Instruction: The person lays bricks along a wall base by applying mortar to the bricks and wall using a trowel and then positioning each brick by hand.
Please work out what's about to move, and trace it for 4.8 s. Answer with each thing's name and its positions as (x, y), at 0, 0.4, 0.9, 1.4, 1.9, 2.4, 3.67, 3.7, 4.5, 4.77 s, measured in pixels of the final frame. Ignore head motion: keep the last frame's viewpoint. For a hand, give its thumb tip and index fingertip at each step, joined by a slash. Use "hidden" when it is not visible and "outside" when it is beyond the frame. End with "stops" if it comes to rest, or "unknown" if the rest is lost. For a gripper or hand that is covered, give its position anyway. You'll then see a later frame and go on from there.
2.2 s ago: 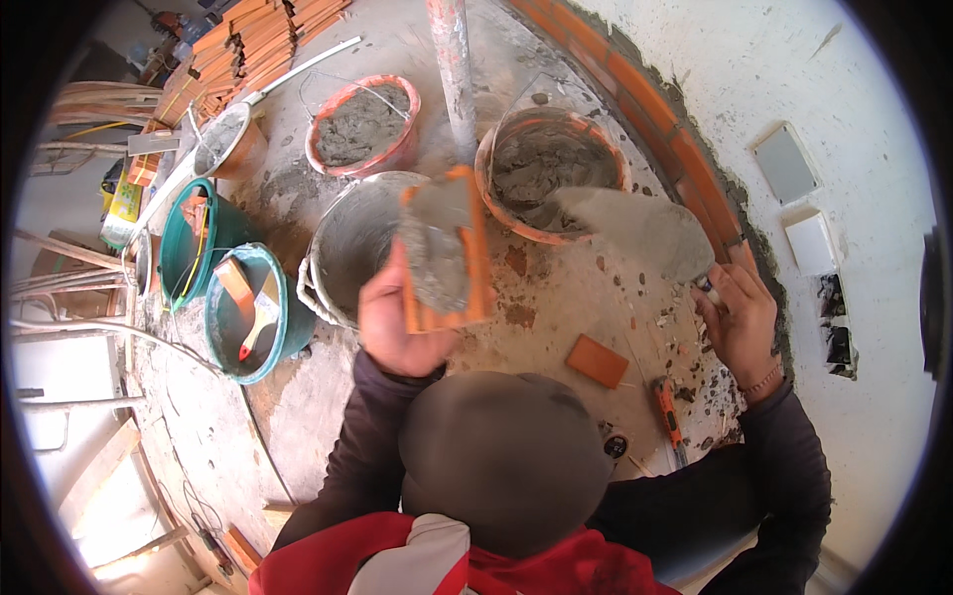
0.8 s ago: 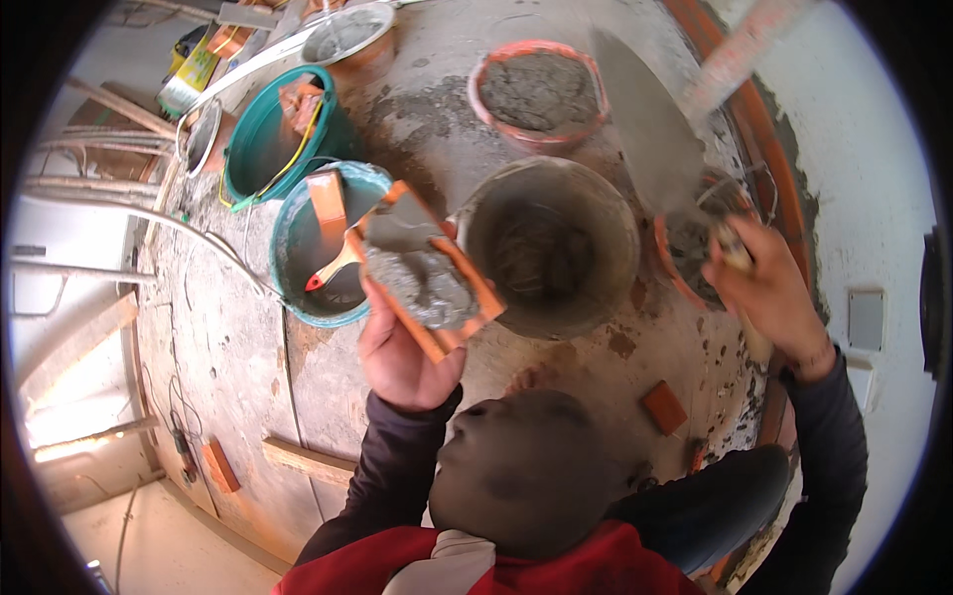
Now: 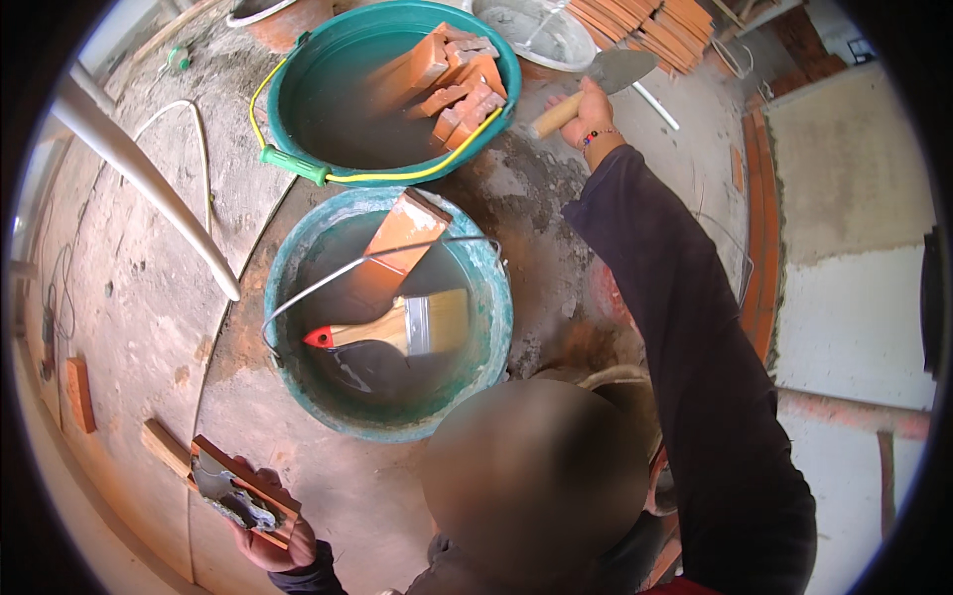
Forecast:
orange brick tile with mortar: (241, 492) (237, 483) (239, 478) (261, 469) (287, 479) (330, 473) (437, 502) (434, 501) (445, 484) (452, 483)
wooden-handled trowel: (599, 85) (593, 58) (625, 133) (618, 262) (591, 296) (616, 221) (738, 497) (734, 507) (723, 506) (741, 523)
white-rimmed bucket of cement powder: (533, 33) (522, 33) (562, 93) (553, 197) stops
left hand: (229, 508)/(233, 457) (219, 501)/(225, 451) (218, 498)/(224, 442) (234, 490)/(253, 424) (258, 504)/(288, 430) (280, 489)/(324, 429) (387, 529)/(451, 473) (389, 528)/(449, 470) (412, 509)/(454, 450) (395, 505)/(446, 457)
right hand: (586, 77)/(578, 86) (578, 53)/(565, 56) (612, 129)/(594, 137) (608, 271)/(587, 269) (586, 281)/(587, 300) (631, 224)/(664, 229) (760, 511)/(746, 529) (756, 523)/(742, 541) (712, 538)/(717, 535) (736, 557)/(726, 561)

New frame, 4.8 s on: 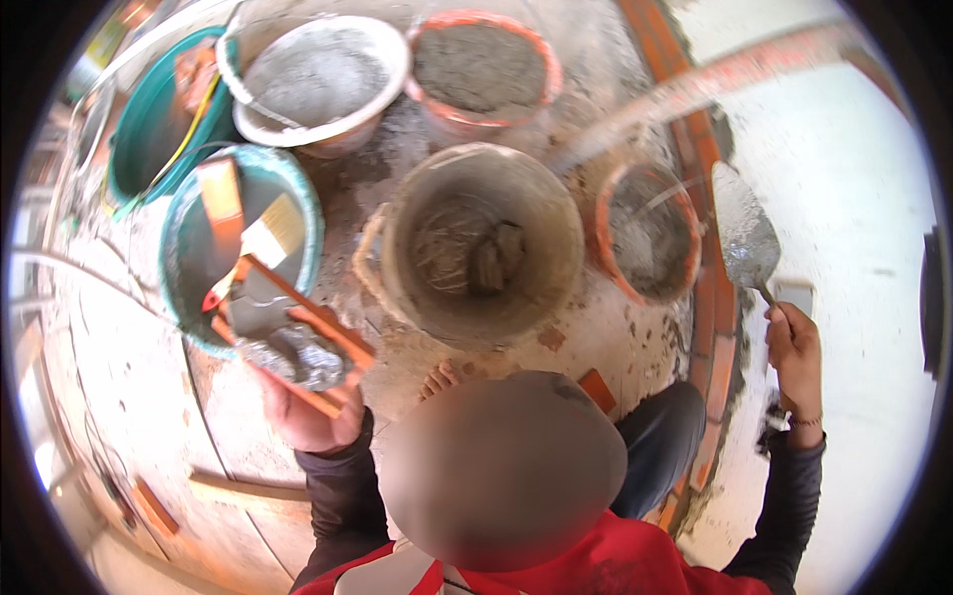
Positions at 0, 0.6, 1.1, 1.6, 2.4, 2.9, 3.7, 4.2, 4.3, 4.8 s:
orange brick tile with mortar: (290, 336) (300, 348) (292, 347) (283, 340) (358, 322) (369, 311) (382, 305) (414, 303) (430, 301) (544, 270)
wooden-handled trowel: (755, 265) (334, 83) (349, 73) (548, 46) (693, 252) (729, 259) (705, 267) (716, 278) (733, 268) (691, 296)
left hand: (248, 374)/(265, 312) (254, 376)/(293, 325) (250, 374)/(284, 326) (242, 372)/(266, 306) (302, 351)/(344, 282) (313, 334)/(361, 272) (325, 322)/(381, 262) (356, 319)/(406, 255) (370, 313)/(419, 253) (499, 268)/(545, 226)
right hand: (775, 312)/(767, 323) (343, 72)/(359, 62) (362, 60)/(394, 65) (585, 71)/(605, 106) (711, 274)/(714, 283) (739, 291)/(743, 289) (727, 293)/(727, 296) (737, 311)/(736, 304) (745, 314)/(745, 299) (707, 344)/(707, 332)

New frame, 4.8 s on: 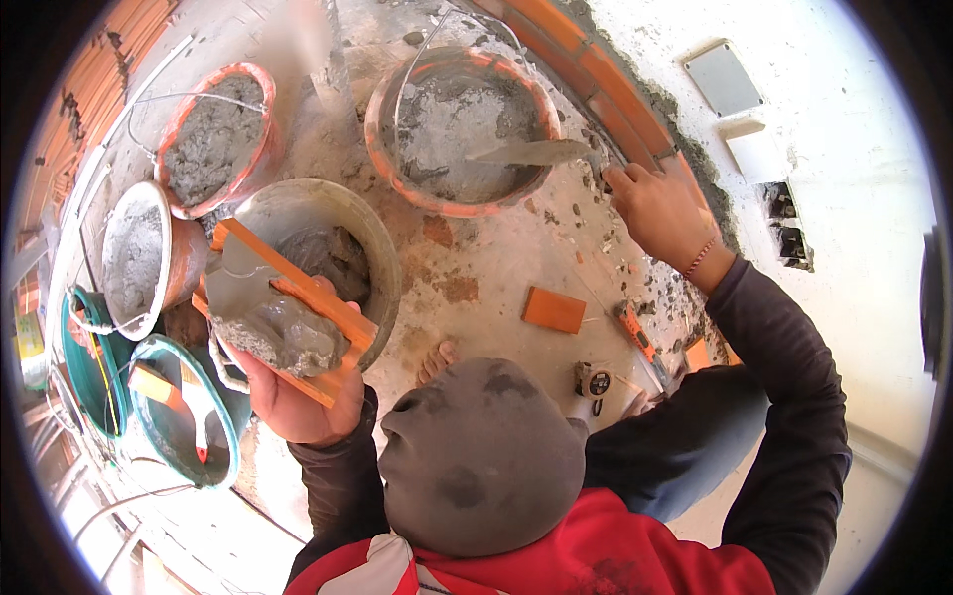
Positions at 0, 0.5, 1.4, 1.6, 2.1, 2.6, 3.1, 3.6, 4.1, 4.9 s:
orange brick tile with mortar: (283, 312) (309, 265) (320, 264) (361, 244) (389, 231) (379, 268) (369, 264) (375, 267) stops
wooden-handled trowel: (569, 153) (604, 195) (663, 201) (615, 200) (670, 177) (517, 102) (507, 95) (510, 73) (533, 82) (530, 87)
left hand: (233, 357)/(252, 280) (253, 298)/(286, 227) (261, 293)/(294, 229) (291, 269)/(322, 210) (324, 248)/(363, 192) (321, 299)/(342, 245) (315, 299)/(336, 242) (319, 298)/(345, 243) stops
right hand: (627, 195)/(619, 181) (646, 234)/(637, 218) (697, 222)/(715, 251) (665, 220)/(681, 252) (709, 224)/(711, 203) (549, 81)/(562, 75) (551, 82)/(552, 72) (552, 82)/(558, 79) (576, 79)/(580, 79) (573, 72)/(574, 70)

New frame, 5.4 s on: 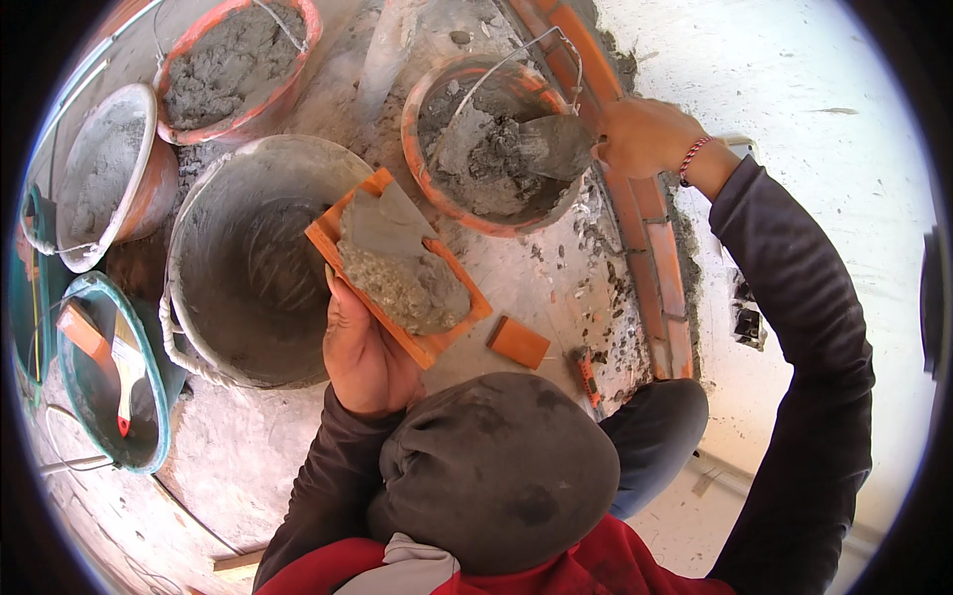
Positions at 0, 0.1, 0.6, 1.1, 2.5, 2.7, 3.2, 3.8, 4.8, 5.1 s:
orange brick tile with mortar: (398, 268) (404, 269) (401, 268) (404, 265) (591, 229) (598, 232) (603, 221) (542, 220) (669, 148) (765, 234)
wooden-handled trowel: (573, 147) (578, 154) (575, 174) (599, 199) (649, 240) (656, 248) (617, 274) (638, 235) (681, 170) (675, 182)
left hand: (332, 283)/(370, 232) (337, 283)/(374, 231) (328, 285)/(371, 230) (332, 277)/(381, 224) (532, 183)/(590, 172) (538, 183)/(598, 176) (540, 172)/(602, 152) (482, 159)/(544, 154) (674, 194)/(666, 115) (780, 252)/(768, 205)
right hand: (608, 147)/(625, 149) (606, 157)/(629, 163) (606, 174)/(626, 196) (626, 197)/(641, 223) (607, 299)/(632, 282) (607, 301)/(627, 281) (576, 312)/(596, 296) (662, 299)/(643, 323) (625, 197)/(627, 192) (609, 212)/(608, 198)

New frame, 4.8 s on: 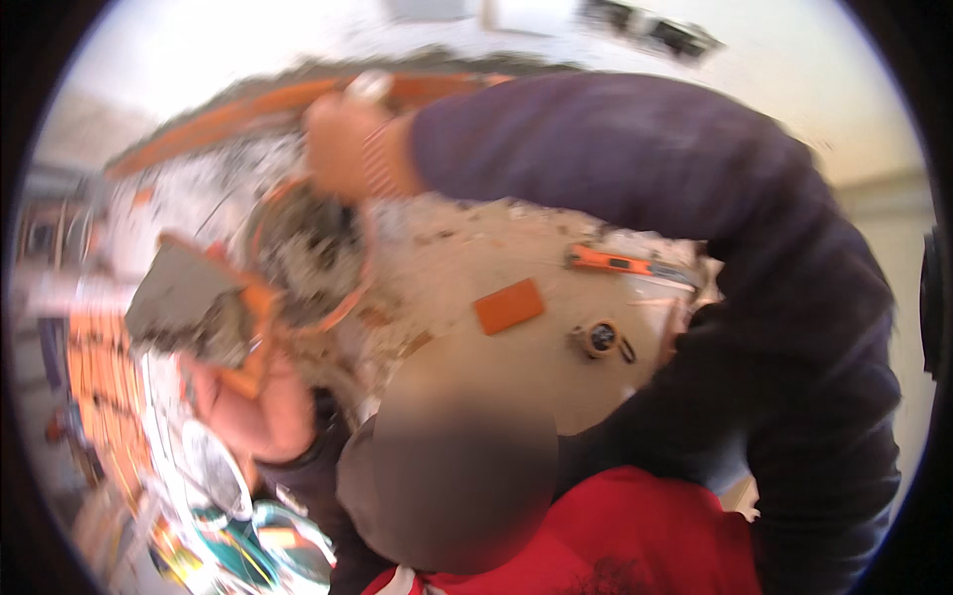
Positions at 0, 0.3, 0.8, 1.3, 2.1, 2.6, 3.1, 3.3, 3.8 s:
orange brick tile with mortar: (198, 309) (230, 221) (679, 2) (827, 109) (861, 198) (814, 187) (782, 211) (782, 221) (780, 220)
wooden-handled trowel: (357, 101) (363, 117) (373, 147) (384, 180) stops
left hand: (205, 345)/(201, 261) (207, 259)/(242, 155) outside (818, 91)/(829, 101) (855, 201)/(861, 199) (791, 155)/(797, 158) (770, 173)/(773, 189) (773, 179)/(775, 201) (719, 255)/(709, 249)
right hand: (375, 170)/(376, 162) (369, 206)/(363, 196) (742, 130)/(747, 79) (830, 168)/(838, 134) (870, 256)/(858, 207) (844, 245)/(832, 205) (807, 241)/(787, 208) (805, 251)/(785, 213) (797, 245)/(773, 211)

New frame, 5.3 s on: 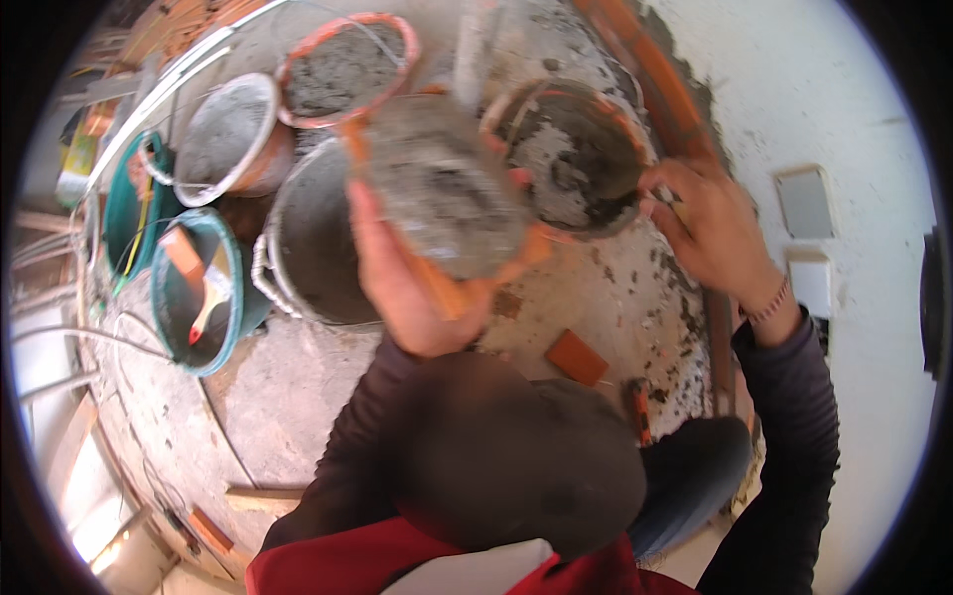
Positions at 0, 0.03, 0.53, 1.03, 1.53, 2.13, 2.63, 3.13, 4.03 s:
orange brick tile with mortar: (442, 196) (427, 194) (313, 234) (279, 243) (282, 248) (249, 289) (241, 300) stops
wooden-handled trowel: (628, 184) (636, 178) (694, 190) (710, 286) (685, 257) (453, 32) (428, 34) (388, 5) (406, 15)
left hand: (355, 192)/(444, 124) (345, 194)/(430, 121) (245, 259)/(297, 167) (228, 261)/(269, 178) (228, 270)/(256, 198) (214, 311)/(223, 244) (212, 318)/(218, 260) stops
right hand: (650, 214)/(652, 173) (667, 211)/(667, 174) (729, 241)/(728, 225) (742, 303)/(743, 325) (687, 295)/(686, 273) (487, 62)/(502, 49) (429, 20)/(458, 7) outside (411, 7)/outside

